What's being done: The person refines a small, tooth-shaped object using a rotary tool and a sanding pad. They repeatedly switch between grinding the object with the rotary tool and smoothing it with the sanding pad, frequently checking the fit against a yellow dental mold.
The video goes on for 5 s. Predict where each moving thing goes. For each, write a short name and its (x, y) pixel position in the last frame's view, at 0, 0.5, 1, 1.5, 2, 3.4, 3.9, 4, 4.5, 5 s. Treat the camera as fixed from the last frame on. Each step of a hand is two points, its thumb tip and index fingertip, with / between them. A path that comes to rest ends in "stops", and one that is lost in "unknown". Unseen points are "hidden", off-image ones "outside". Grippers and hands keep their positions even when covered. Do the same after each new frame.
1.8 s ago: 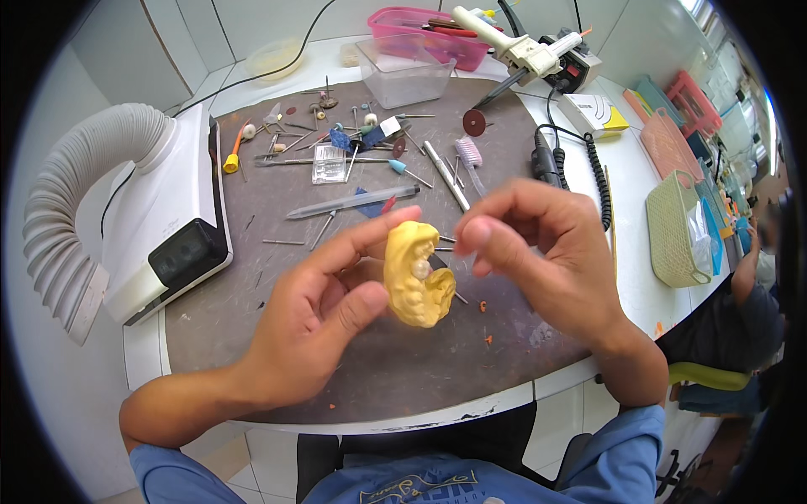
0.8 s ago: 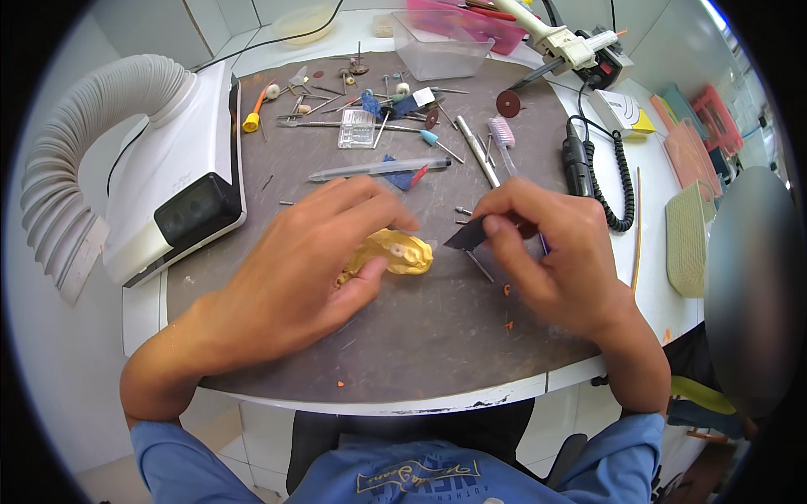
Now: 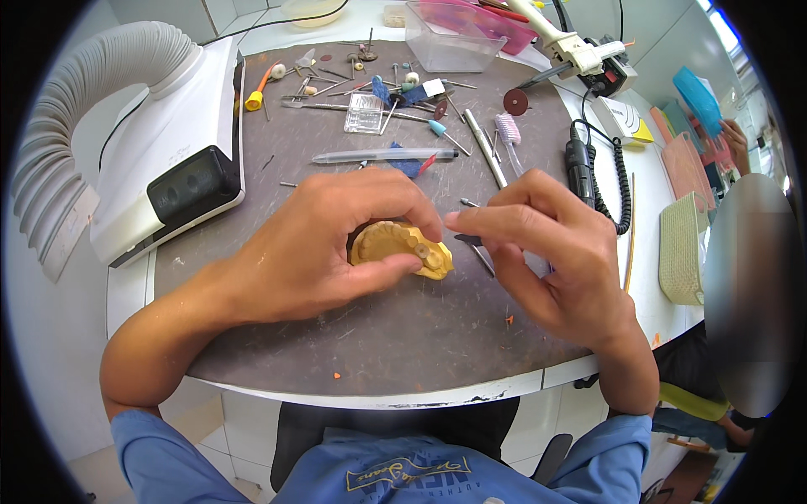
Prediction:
dark sanding pad: (469, 239) (461, 264) (449, 269) (448, 267) (448, 263) (445, 267) stops
left hand: (402, 264)/(424, 237) (406, 260)/(419, 241) (401, 263)/(421, 245) (402, 262)/(422, 248) (403, 263)/(421, 247) (405, 269)/(424, 253) stops
right hand: (508, 236)/(473, 223) (479, 266)/(457, 254) (475, 280)/(467, 260) (475, 276)/(468, 257) (473, 272)/(469, 253) (471, 273)/(457, 257) (466, 272)/(456, 251) (466, 271)/(459, 254) (465, 274)/(465, 256) (469, 275)/(469, 258)

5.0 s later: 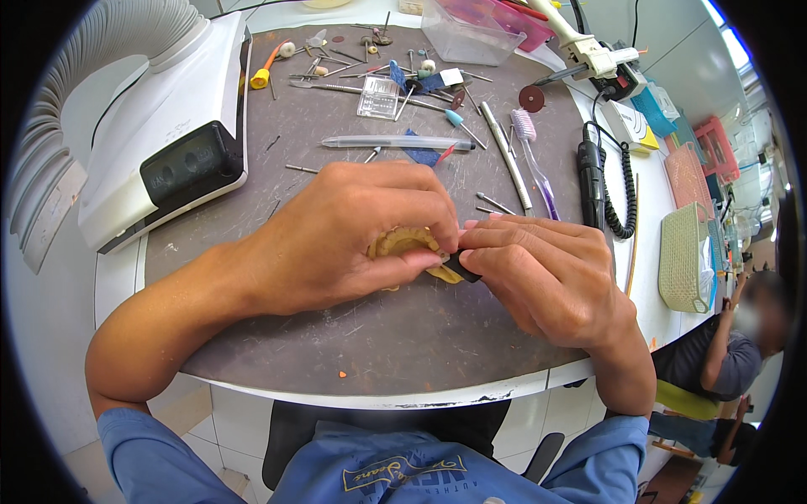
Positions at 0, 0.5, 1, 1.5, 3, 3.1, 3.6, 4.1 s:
right hand: (483, 273)/(485, 255) (481, 278)/(475, 250) (488, 272)/(492, 257) (488, 270)/(501, 267) (498, 281)/(480, 261) (496, 280)/(480, 260) (488, 280)/(474, 258) (485, 281)/(474, 257)

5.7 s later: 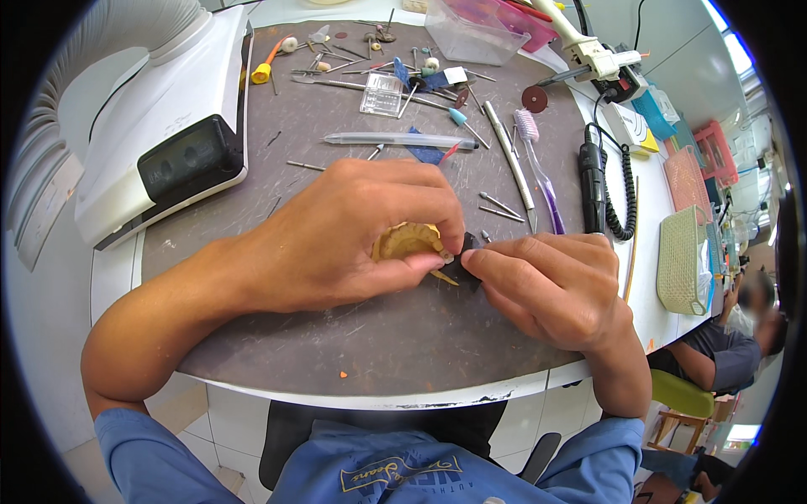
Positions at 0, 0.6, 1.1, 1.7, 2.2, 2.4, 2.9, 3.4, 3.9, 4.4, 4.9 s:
dark sanding pad: (463, 263) (461, 264) (464, 265) (508, 232) (478, 203) (477, 219) stops
small tooth-shaped crown: (446, 257) (448, 260) (448, 259) (448, 258) (443, 247) (446, 232) (449, 219) (517, 330) (515, 338) stops
black and silver rotary tool: (593, 186) (593, 186) (593, 186) (593, 186) (593, 186) (593, 186) (593, 186) (684, 224) (582, 426) (567, 426) (565, 427)
right hand: (494, 282)/(474, 254) (489, 282)/(484, 257) (492, 280)/(487, 259) (527, 249)/(515, 224) (530, 215)/(497, 194) (552, 189)/(531, 161) (576, 222)/(615, 248) (664, 199)/(643, 229) (517, 396)/(579, 367) (496, 395)/(562, 367) (495, 398)/(557, 369)

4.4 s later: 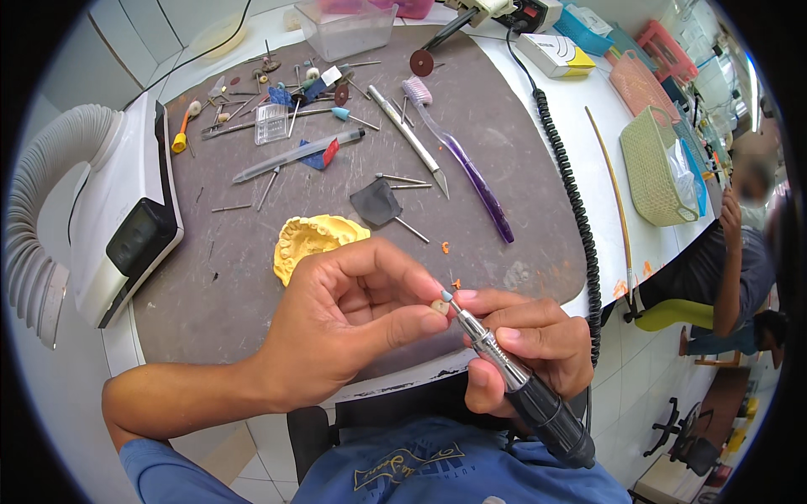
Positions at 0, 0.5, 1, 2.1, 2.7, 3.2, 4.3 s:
black and silver rotary tool: (530, 391) (526, 393) (525, 394) (522, 394) (523, 395) (525, 395) (594, 196)
right hand: (442, 369)/(500, 327) (440, 373)/(496, 331) (438, 371)/(498, 333) (437, 375)/(496, 335) (439, 379)/(499, 336) (440, 378)/(500, 335) (544, 218)/(554, 167)

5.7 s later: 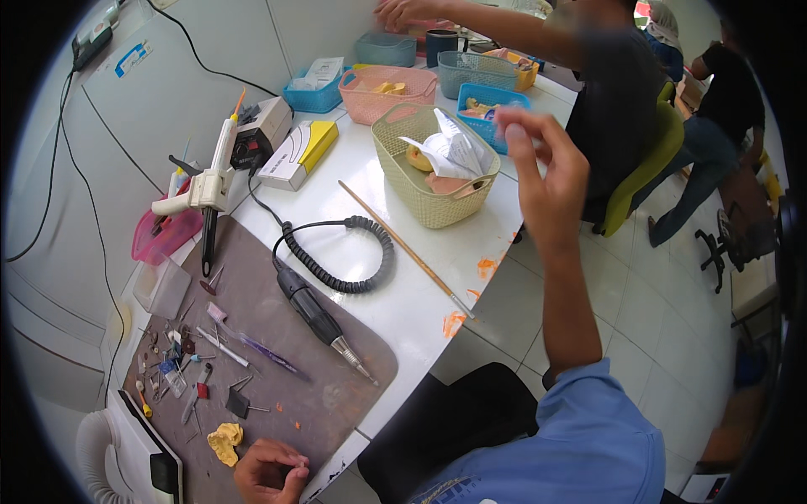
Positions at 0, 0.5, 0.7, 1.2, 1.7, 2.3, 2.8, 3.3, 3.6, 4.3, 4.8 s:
left hand: (307, 466)/(294, 459) (313, 464)/(304, 457) (314, 462)/(306, 455) (317, 462)/(307, 456) (312, 460)/(304, 452) (303, 462)/(299, 456) (275, 500)/(284, 500) outside outside (280, 495)/(282, 497) (259, 502)/outside
right hand: (506, 137)/(513, 119) (515, 125)/(516, 111) (506, 98)/(500, 94) (496, 106)/(496, 103) (498, 100)/(497, 99) (433, 226)/(415, 217) (490, 386)/(492, 381) (550, 364)/(565, 351) (549, 364)/(564, 351) (496, 486)/(445, 477) outside

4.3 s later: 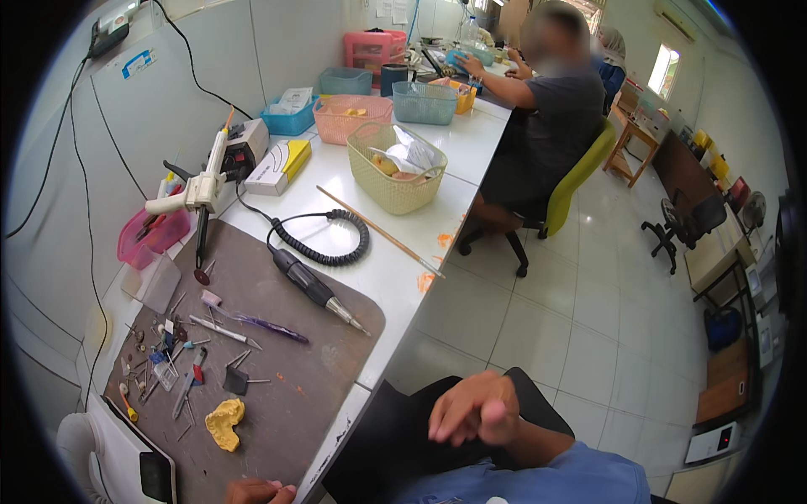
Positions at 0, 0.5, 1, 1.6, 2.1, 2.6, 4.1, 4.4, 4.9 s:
yellow dental mold: (224, 423) (224, 423) (224, 423) (229, 423) (226, 421) (235, 433) (233, 463) (239, 445) (233, 440)
dark sanding pad: (236, 381) (236, 381) (236, 381) (236, 381) (236, 381) (242, 375) (261, 366) (274, 370) (264, 375)
small tooth-shaped crown: hidden hidden (202, 418) (236, 404) (237, 409) (245, 418) (226, 448) (229, 441) hidden
left hand: (283, 491)/(286, 489) (263, 497)/(257, 498) (196, 427)/(190, 416) (234, 417)/(228, 408) (239, 419)/(229, 405) (247, 432)/(232, 416) (228, 481)/(218, 430) (253, 465)/(222, 428) (267, 448)/(230, 421)
right hand: (497, 402)/(446, 419) outside (257, 423)/(246, 394) (258, 418)/(247, 398) (259, 417)/(249, 398) (258, 361)/(237, 359) (247, 355)/(246, 355) (268, 358)/(261, 363) (265, 375)/(251, 375)

